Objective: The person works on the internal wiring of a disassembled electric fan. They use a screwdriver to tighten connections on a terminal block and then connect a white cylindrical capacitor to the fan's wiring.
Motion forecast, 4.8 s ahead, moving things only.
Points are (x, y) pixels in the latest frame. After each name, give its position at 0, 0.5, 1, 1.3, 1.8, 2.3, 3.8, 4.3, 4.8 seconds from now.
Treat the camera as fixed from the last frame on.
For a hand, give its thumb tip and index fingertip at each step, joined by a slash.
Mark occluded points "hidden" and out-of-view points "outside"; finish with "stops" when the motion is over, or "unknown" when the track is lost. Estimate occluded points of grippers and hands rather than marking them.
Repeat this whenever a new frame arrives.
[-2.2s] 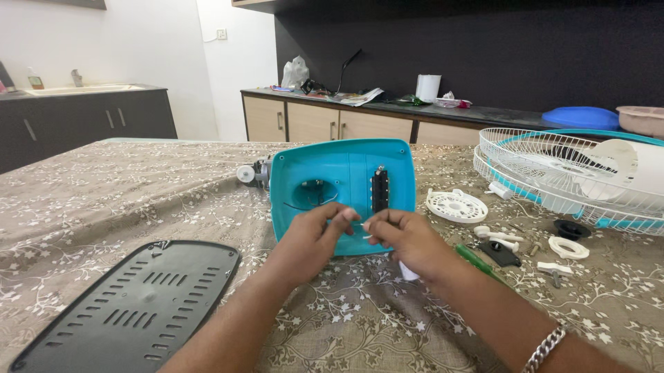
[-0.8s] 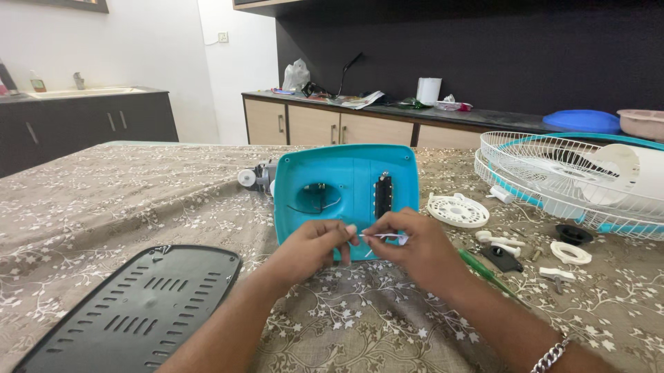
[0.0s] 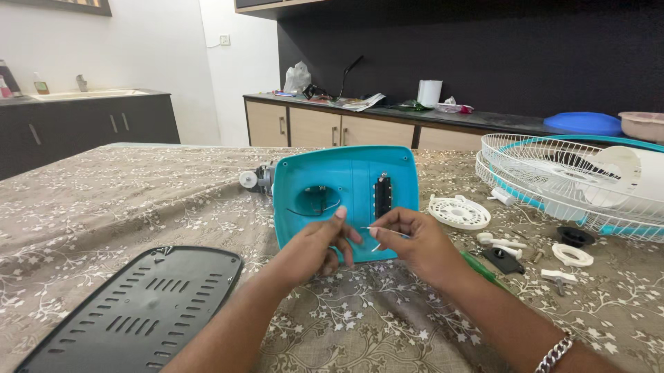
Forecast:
left hand: (339, 209)/(356, 243) (359, 239)/(362, 250) (349, 221)/(359, 250) (357, 238)/(358, 251) (343, 218)/(355, 238) (357, 235)/(355, 248) (358, 235)/(362, 251) (346, 222)/(360, 240) (356, 239)/(355, 250)
right hand: (376, 233)/(374, 233) (373, 242)/(373, 245) (369, 238)/(367, 237) (369, 244)/(367, 247) (374, 231)/(373, 235) (369, 238)/(368, 243) (367, 243)/(366, 244) (375, 237)/(373, 244) (371, 245)/(370, 246)

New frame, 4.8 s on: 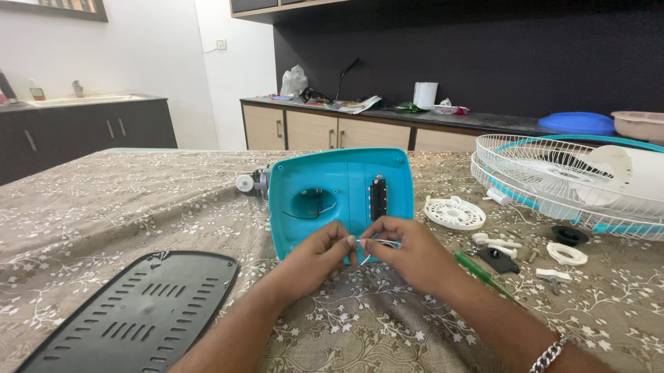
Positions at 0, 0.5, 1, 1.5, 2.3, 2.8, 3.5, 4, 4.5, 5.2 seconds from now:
white cylindrical capacitor: (410, 269) (406, 258) (403, 247) (405, 280) (406, 281) (404, 279) (400, 275) (383, 283) hidden hidden
thin black wire: (296, 217) (296, 217) (296, 217) (296, 217) (296, 217) (296, 217) (296, 217) (296, 217) (305, 214) (305, 196)
left hand: (353, 240)/(352, 251) (337, 219)/(351, 239) (353, 239)/(352, 265) (351, 241)/(350, 242) (354, 243)/(351, 244) (356, 237)/(355, 251) (286, 200)/(273, 183) (292, 219)/(289, 188) (294, 222)/(290, 217) (295, 207)/(294, 202)
right hand: (368, 246)/(367, 247) (369, 239)/(365, 241) (369, 252)/(369, 243) (370, 235)/(371, 251) (372, 238)/(378, 250) (366, 243)/(368, 245) (377, 229)/(374, 223) (363, 244)/(350, 247) (360, 252)/(351, 251) (357, 241)/(353, 227)

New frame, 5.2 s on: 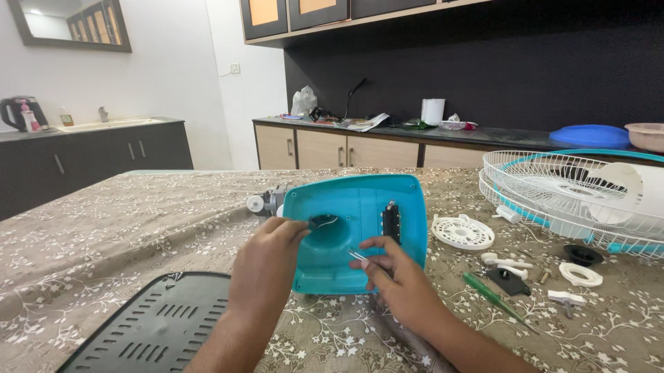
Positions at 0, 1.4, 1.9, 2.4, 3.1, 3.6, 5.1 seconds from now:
thin black wire: (313, 224) (336, 236) (336, 241) (337, 244) (336, 240) (339, 238) (341, 242)
left hand: (304, 234)/(303, 228) (343, 239)/(339, 236) (323, 243)/(319, 241) (333, 254)/(332, 241) (322, 243)/(320, 230) (340, 243)/(335, 235) (338, 245)/(333, 221)
right hand: (366, 266)/(361, 251) (351, 248)/(347, 240) (355, 245)/(352, 238) (347, 251)/(348, 242) (355, 245)/(350, 238) (349, 245)/(348, 238) (353, 244)/(350, 243)

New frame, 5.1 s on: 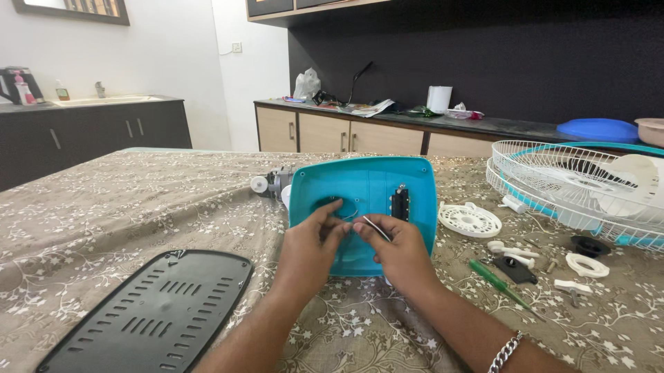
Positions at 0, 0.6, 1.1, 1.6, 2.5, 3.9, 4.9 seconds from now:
left hand: (344, 227)/(340, 203) (346, 224)/(343, 219) (344, 226)/(342, 221) (338, 230)/(345, 239) (343, 232)/(340, 226) (337, 227)/(336, 224) (347, 233)/(346, 223)

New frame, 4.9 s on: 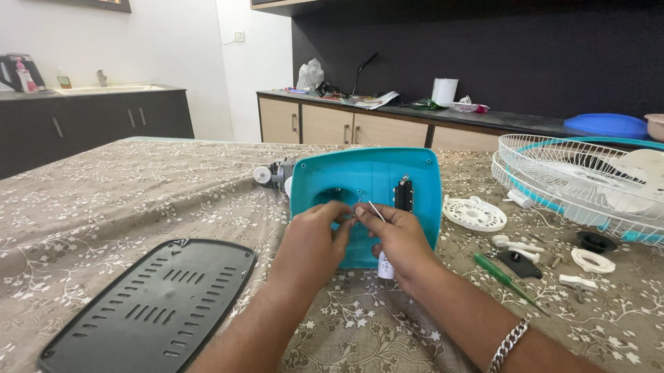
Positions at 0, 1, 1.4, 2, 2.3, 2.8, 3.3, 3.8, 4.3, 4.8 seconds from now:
white cylindrical capacitor: (385, 265) (384, 267) (384, 269) (381, 279) (383, 277) hidden hidden hidden (378, 269) (374, 274)
thin black wire: (351, 216) (349, 216) (343, 217) (322, 235) stops
thin grey wire: (358, 198) (358, 198) (358, 198) (354, 201) (351, 204) (352, 194) (354, 195) (343, 200) (342, 208) (332, 208)
left hand: (350, 223)/(348, 213) (348, 218)/(348, 211) (343, 221)/(348, 221) (330, 201)/(341, 194) (326, 213)/(337, 208) (341, 209)/(340, 205) (328, 191)/(325, 192) (332, 208)/(330, 202) (326, 205)/(322, 207) (330, 209)/(323, 200)
right hand: (359, 211)/(353, 211) (359, 213)/(352, 213) (358, 220)/(349, 213) (366, 218)/(368, 220) (368, 219)/(368, 220) (363, 214)/(358, 213) (360, 213)/(352, 215) (352, 202)/(351, 205) (368, 198)/(354, 199) (339, 209)/(333, 214)

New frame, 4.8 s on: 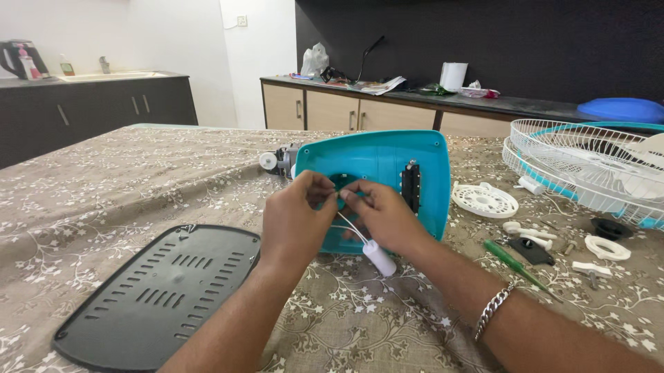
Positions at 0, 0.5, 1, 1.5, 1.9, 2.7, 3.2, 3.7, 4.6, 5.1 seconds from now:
white cylindrical capacitor: (380, 259) (376, 255) (377, 257) (362, 270) stops
left hand: (335, 194)/(328, 185) (319, 199)/(318, 181) (318, 205)/(319, 198) (321, 208)/(318, 199) (316, 210)/(314, 189) (318, 198)/(308, 201) (312, 204)/(321, 183) (313, 201)/(319, 197) (323, 202)/(323, 194) (317, 198)/(318, 196)
right hand: (344, 195)/(338, 199) (342, 194)/(336, 198) (338, 199)/(334, 201) (334, 200)/(331, 203) (338, 197)/(334, 197) (330, 200)/(331, 194) (334, 198)/(334, 191) (333, 199)/(334, 192) (335, 200)/(334, 189) (339, 205)/(334, 193)

